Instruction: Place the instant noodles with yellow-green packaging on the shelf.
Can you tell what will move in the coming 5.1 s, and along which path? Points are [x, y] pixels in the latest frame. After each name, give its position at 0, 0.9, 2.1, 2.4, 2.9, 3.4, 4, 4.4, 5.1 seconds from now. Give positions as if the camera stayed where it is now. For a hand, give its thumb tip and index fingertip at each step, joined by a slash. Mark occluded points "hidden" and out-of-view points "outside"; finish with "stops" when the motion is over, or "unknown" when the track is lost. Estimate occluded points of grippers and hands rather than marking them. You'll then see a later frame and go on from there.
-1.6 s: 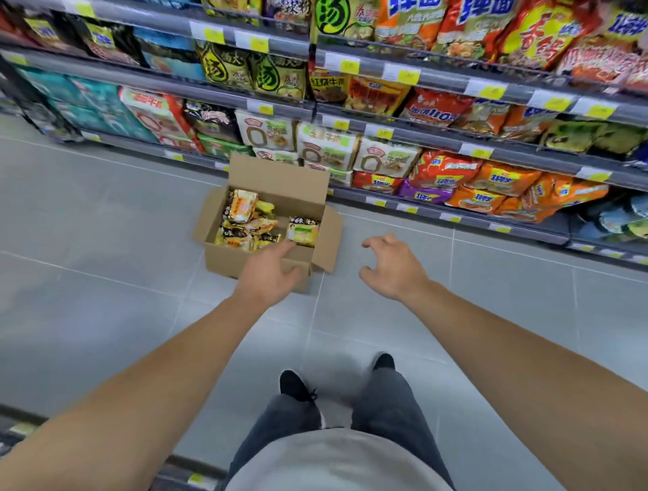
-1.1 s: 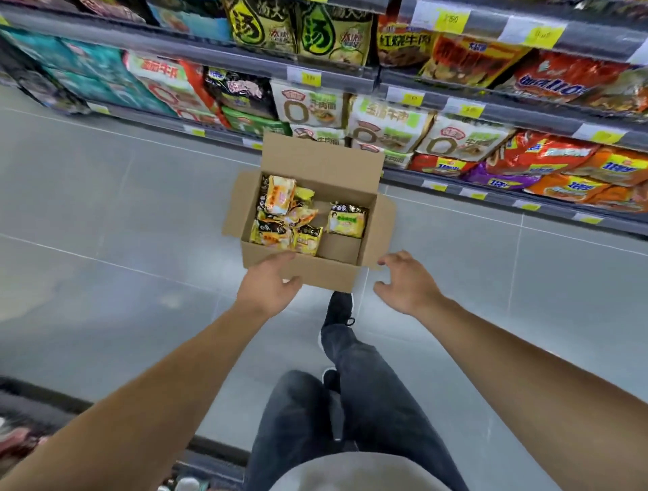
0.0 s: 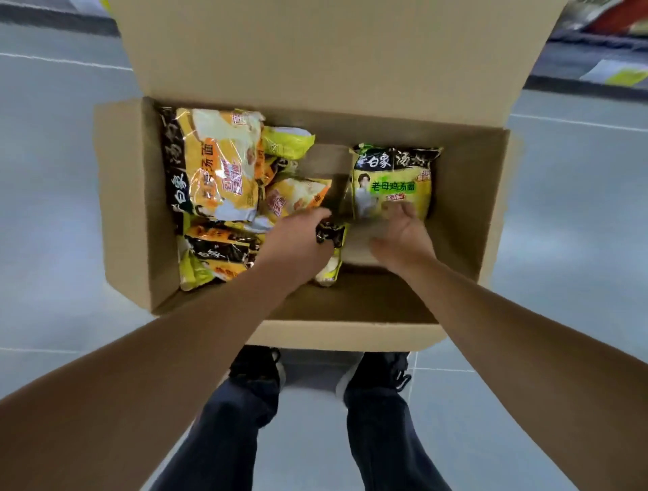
yellow-green instant noodle packet: [329, 253] [399, 228] [327, 220] [332, 226] [334, 275] hidden hidden hidden hidden
yellow-green instant noodle packet: [393, 182] [393, 182] [382, 197] [386, 210] [485, 281] hidden hidden hidden hidden
left hand: [328, 238]/[329, 207] [397, 251]/[381, 196] [327, 224]/[304, 219] [331, 232]/[303, 223] [339, 288]/[287, 292] unknown
right hand: [378, 239]/[384, 206] [407, 240]/[414, 207] [391, 203]/[399, 170] [401, 203]/[408, 177] [509, 290]/[537, 273] unknown

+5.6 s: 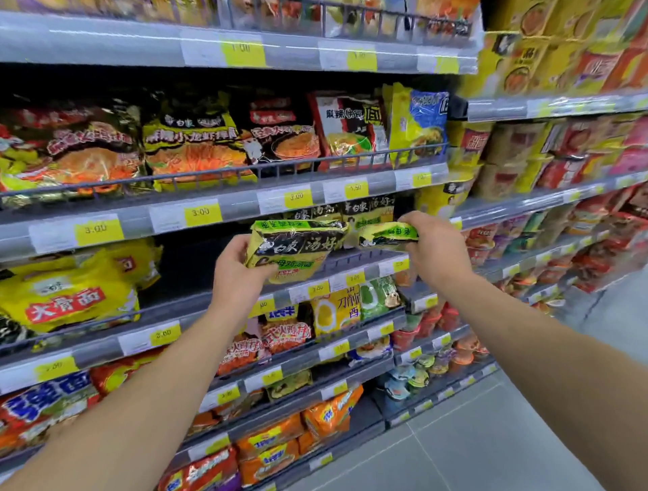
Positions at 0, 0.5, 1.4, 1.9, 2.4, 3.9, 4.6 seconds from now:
yellow-green instant noodle packet: [296, 249] [323, 236] [314, 240] [318, 238] [317, 238] [321, 236] [327, 234]
yellow-green instant noodle packet: [385, 236] [368, 236] [366, 226] [367, 226] [368, 226] [371, 227] [378, 223]
left hand: [277, 269]/[268, 246] [316, 250]/[310, 231] [308, 248]/[299, 251] [311, 245]/[301, 249] [306, 246]/[298, 248] [320, 248]/[306, 248] [286, 298]/[272, 278]
right hand: [410, 243]/[403, 218] [399, 240]/[385, 226] [375, 233]/[367, 213] [382, 228]/[374, 206] [381, 200]/[383, 207] [376, 235]/[397, 204] [326, 315]/[338, 278]

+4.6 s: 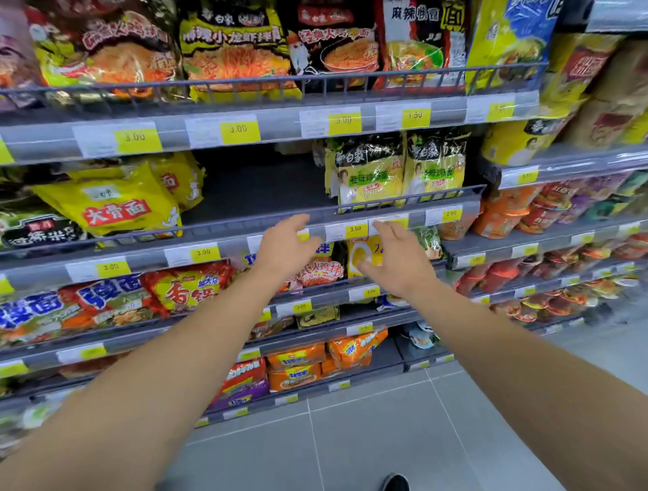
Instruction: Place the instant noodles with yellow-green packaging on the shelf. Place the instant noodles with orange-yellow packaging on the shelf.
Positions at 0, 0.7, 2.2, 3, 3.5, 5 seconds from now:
left hand: [318, 238]/[306, 215] outside outside outside outside outside
right hand: [357, 260]/[376, 223] outside outside outside outside outside

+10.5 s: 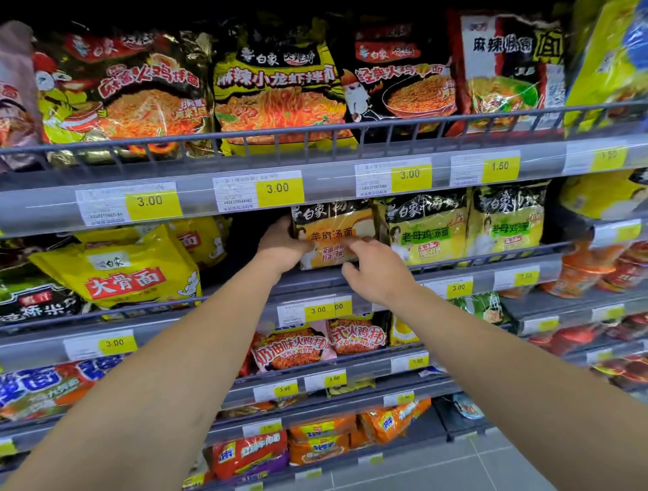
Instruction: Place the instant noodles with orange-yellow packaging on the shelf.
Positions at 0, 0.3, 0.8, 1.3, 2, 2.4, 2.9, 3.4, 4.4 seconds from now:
left hand: [315, 244]/[302, 230] [316, 239]/[287, 221] [301, 259]/[295, 235] [230, 344]/[238, 310] outside unknown
right hand: [345, 259]/[340, 237] [345, 255]/[340, 247] [344, 262]/[352, 264] [276, 338]/[293, 314] outside unknown

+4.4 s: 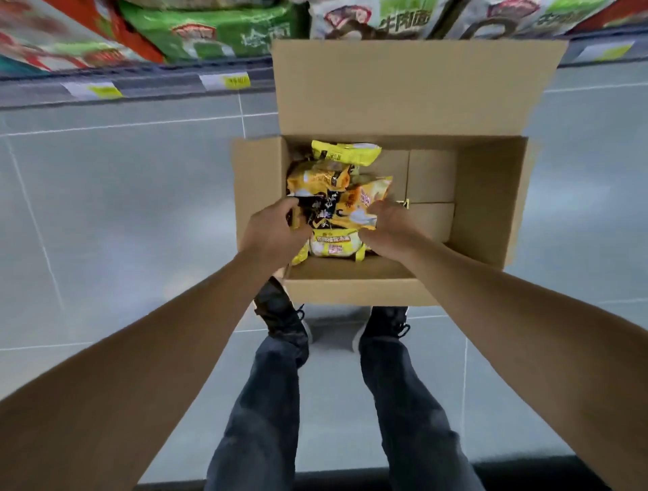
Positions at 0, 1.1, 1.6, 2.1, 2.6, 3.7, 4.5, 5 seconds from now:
orange-yellow instant noodle packet: [318, 190] [362, 218] [364, 268] [330, 225] [329, 217] [427, 461] hidden hidden
orange-yellow instant noodle packet: [362, 200] [362, 200] [362, 200] [377, 189] [388, 191] outside hidden hidden
left hand: [311, 222]/[300, 197] [329, 185]/[323, 188] [347, 272]/[348, 256] [333, 235]/[322, 225] [332, 231]/[318, 222] unknown
right hand: [363, 231]/[367, 208] [395, 194]/[376, 199] [369, 215]/[370, 226] [392, 177]/[406, 182] [388, 188]/[395, 193] unknown

